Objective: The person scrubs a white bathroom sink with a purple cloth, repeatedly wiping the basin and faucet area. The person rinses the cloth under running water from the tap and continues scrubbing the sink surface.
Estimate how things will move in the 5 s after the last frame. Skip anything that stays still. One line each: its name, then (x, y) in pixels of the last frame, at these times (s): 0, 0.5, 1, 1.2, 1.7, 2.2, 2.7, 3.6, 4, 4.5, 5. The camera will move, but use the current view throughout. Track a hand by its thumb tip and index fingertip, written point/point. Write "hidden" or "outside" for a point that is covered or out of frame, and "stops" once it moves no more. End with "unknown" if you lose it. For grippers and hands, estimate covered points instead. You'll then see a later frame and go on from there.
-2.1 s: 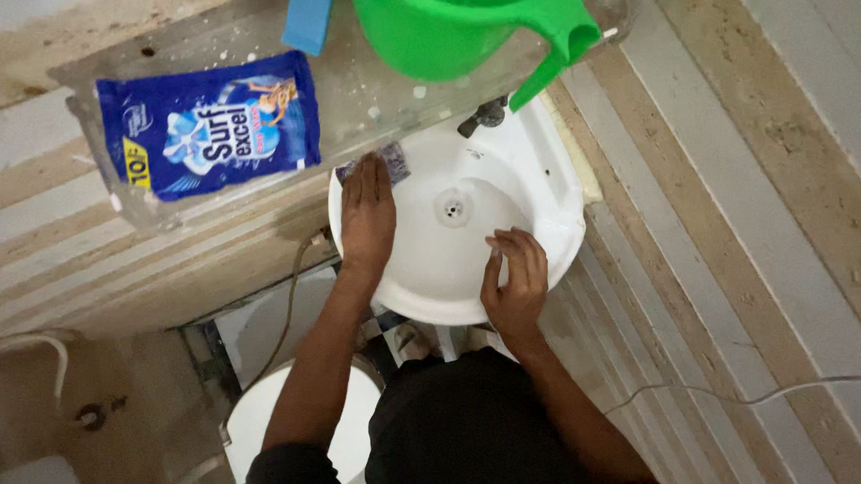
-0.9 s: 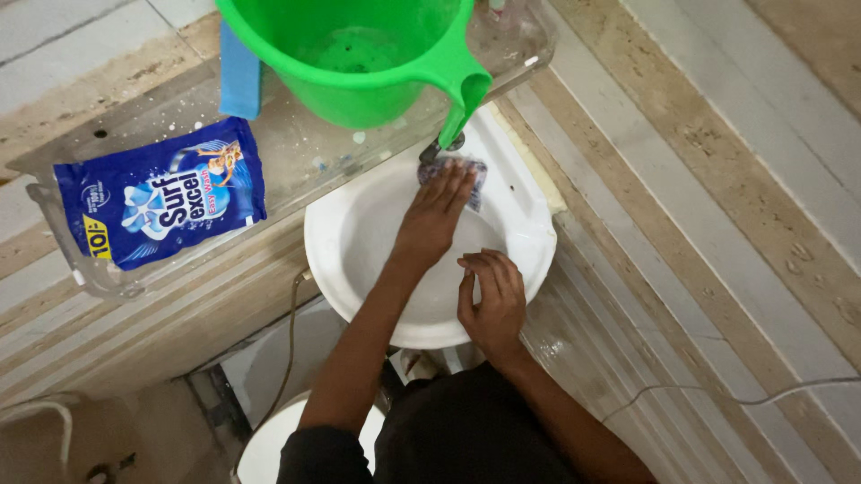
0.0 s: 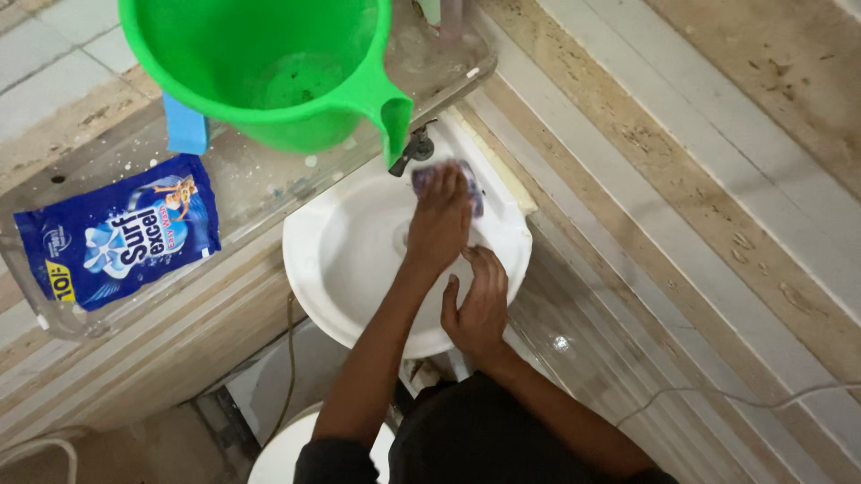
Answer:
purple scrubbing cloth: (448, 187) (441, 192) (499, 219) (488, 205) (464, 195) (473, 203) (497, 256) (487, 303) (383, 331) (436, 315) (359, 264)
left hand: (466, 205)/(458, 173) (468, 206)/(455, 177) (518, 237)/(508, 197) (512, 214)/(503, 174) (488, 188)/(473, 156) (493, 202)/(483, 168) (512, 281)/(517, 248) (500, 329)/(491, 295) (410, 352)/(404, 324) (456, 321)/(447, 302) (383, 287)/(378, 262)
right hand: (455, 279)/(467, 249) (463, 287)/(484, 256) (518, 298)/(522, 261) (529, 295)/(523, 257) (552, 291)/(534, 248) (554, 299)/(536, 261) (549, 314)/(539, 280) (531, 321)/(531, 293) (512, 318)/(517, 294) (514, 311)/(513, 289) (487, 292)/(488, 259)

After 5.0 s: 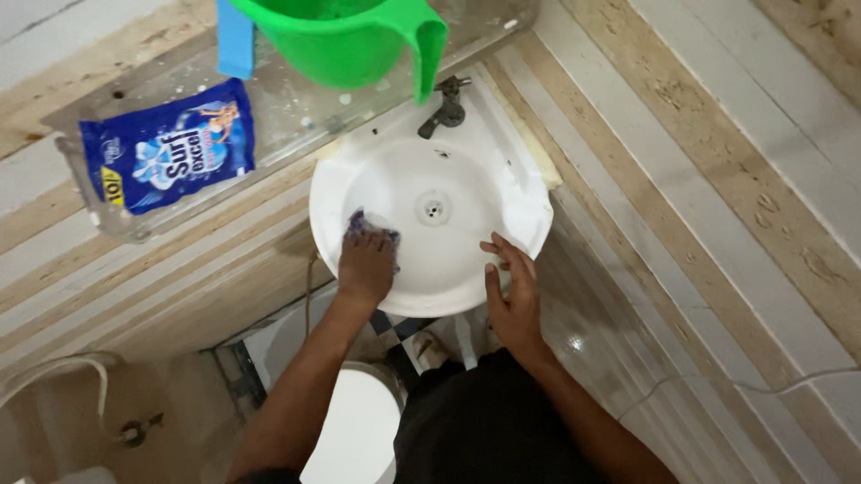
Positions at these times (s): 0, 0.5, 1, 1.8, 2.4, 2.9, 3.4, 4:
purple scrubbing cloth: (370, 237) (428, 280) (472, 256) (452, 179) (414, 163) (410, 164) (366, 238) (471, 242)
left hand: (391, 261)/(389, 237) (429, 277)/(430, 260) (463, 269)/(470, 256) (449, 181)/(452, 181) (436, 183)/(434, 173) (403, 205)/(418, 176) (394, 257)/(379, 242) (472, 236)/(472, 222)
right hand: (489, 267)/(493, 235) (499, 257)/(504, 231) (511, 230)/(507, 211) (492, 201)/(486, 186) (493, 202)/(486, 189) (494, 208)/(486, 195) (499, 208)/(493, 197) (505, 205)/(498, 192)

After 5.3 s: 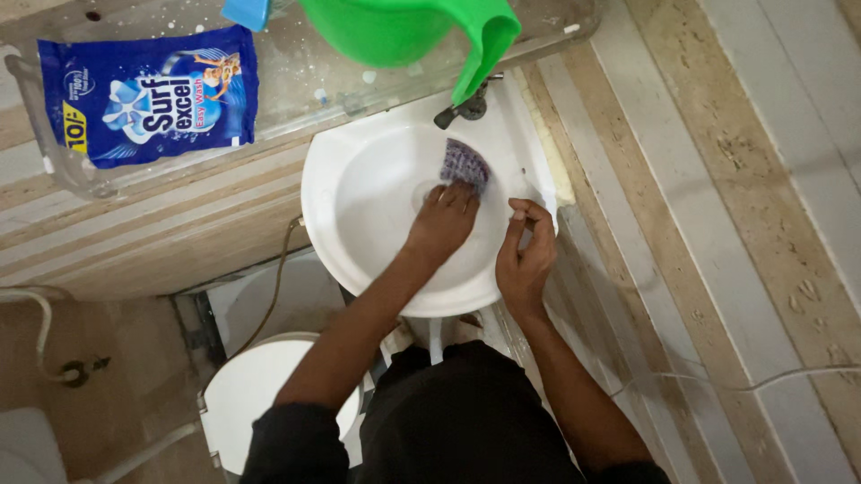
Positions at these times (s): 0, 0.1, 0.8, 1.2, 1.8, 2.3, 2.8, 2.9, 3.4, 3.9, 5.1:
purple scrubbing cloth: (464, 168) (461, 168) (365, 203) (442, 253) (439, 250) (369, 197) (372, 182) (360, 204) (425, 279) (472, 264) (517, 227)
left hand: (463, 217)/(470, 196) (458, 210)/(468, 187) (391, 222)/(388, 224) (443, 254)/(441, 244) (471, 244)/(457, 240) (396, 216)/(397, 209) (393, 211)/(390, 194) (393, 223)/(387, 214) (433, 269)/(435, 266) (469, 272)/(470, 263) (543, 269)/(544, 225)
right hand: (519, 214)/(517, 204) (517, 214)/(516, 204) (516, 219)/(512, 211) (518, 219)/(513, 209) (514, 218)/(511, 210) (517, 217)/(516, 208) (512, 216)/(509, 207) (512, 215)/(510, 207) (516, 218)/(515, 209) (554, 239)/(545, 226) (570, 292)/(562, 278)

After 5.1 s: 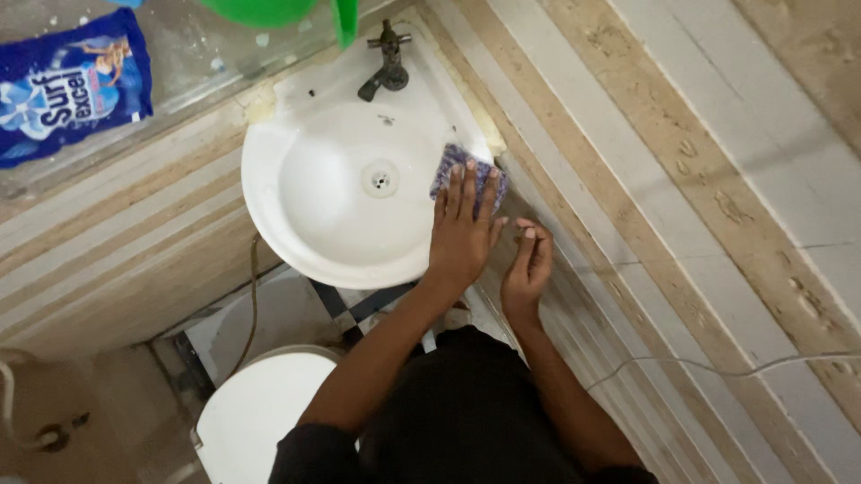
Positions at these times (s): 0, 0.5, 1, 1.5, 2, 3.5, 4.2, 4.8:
purple scrubbing cloth: (468, 180) (427, 260) (343, 272) (310, 231) (292, 168) (382, 100) (427, 109) (462, 170)
left hand: (502, 219)/(492, 172) (433, 307)/(445, 258) (394, 319)/(360, 260) (374, 258)/(314, 226) (328, 202)/(298, 162) (392, 134)/(395, 92) (431, 131)/(434, 93) (456, 186)/(468, 146)
right hand: (530, 234)/(521, 223) (505, 238)/(493, 229) (445, 246)/(434, 238) (442, 208)/(433, 195) (446, 191)/(438, 180) (443, 184)/(436, 161) (457, 191)/(455, 170) (473, 199)/(490, 179)

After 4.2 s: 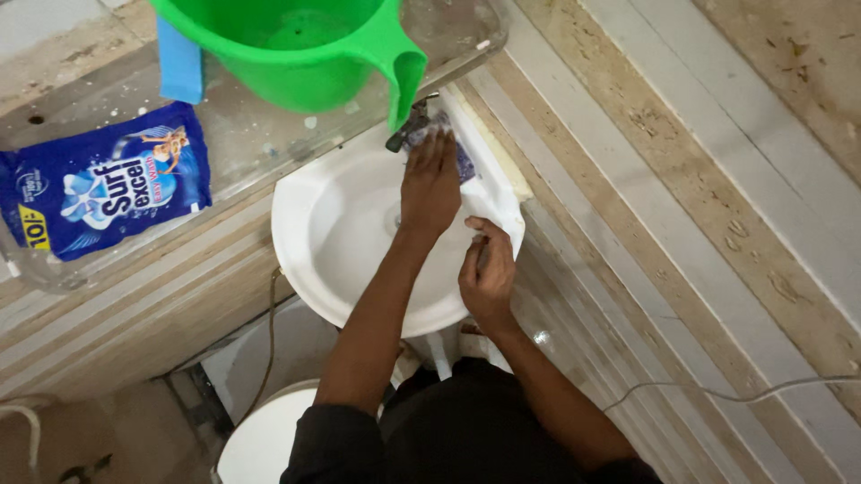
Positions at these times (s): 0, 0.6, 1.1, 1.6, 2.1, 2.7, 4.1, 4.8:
purple scrubbing cloth: (440, 151) (481, 212) (490, 234) (488, 252) (428, 325) (395, 327) (314, 256) (328, 195)
left hand: (445, 171)/(447, 135) (475, 228)/(485, 189) (504, 269)/(502, 223) (490, 279)/(501, 248) (428, 348)/(436, 317) (406, 342)/(405, 315) (322, 286)/(310, 251) (333, 215)/(329, 183)
right hand: (480, 240)/(477, 220) (497, 248)/(515, 230) (521, 305)/(542, 278) (521, 300)/(530, 275) (495, 323)/(492, 298) (494, 327)/(487, 308) (424, 282)/(427, 245) (431, 266)/(430, 235)

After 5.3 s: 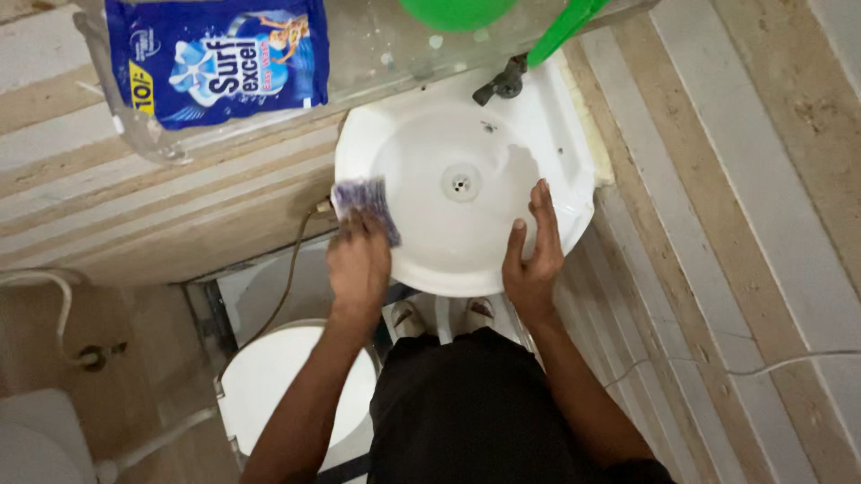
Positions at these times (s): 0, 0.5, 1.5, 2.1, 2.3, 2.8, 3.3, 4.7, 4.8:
purple scrubbing cloth: (366, 210) (461, 272) (555, 182) (532, 131) (542, 192) (524, 174) (464, 132) (448, 251) (436, 248)
left hand: (366, 228)/(359, 207) (447, 289)/(449, 285) (552, 219)/(559, 184) (546, 155)/(539, 120) (548, 216)/(535, 182) (532, 196)/(526, 180) (469, 122)/(468, 125) (426, 251)/(426, 244) (418, 243)/(415, 233)
right hand: (520, 219)/(537, 189) (587, 250)/(591, 220) (611, 249)/(611, 213) (612, 256)/(621, 218) (604, 245)/(612, 211) (570, 204)/(576, 175) (560, 193)/(559, 171) (544, 200)/(536, 187) (539, 200)/(531, 188)

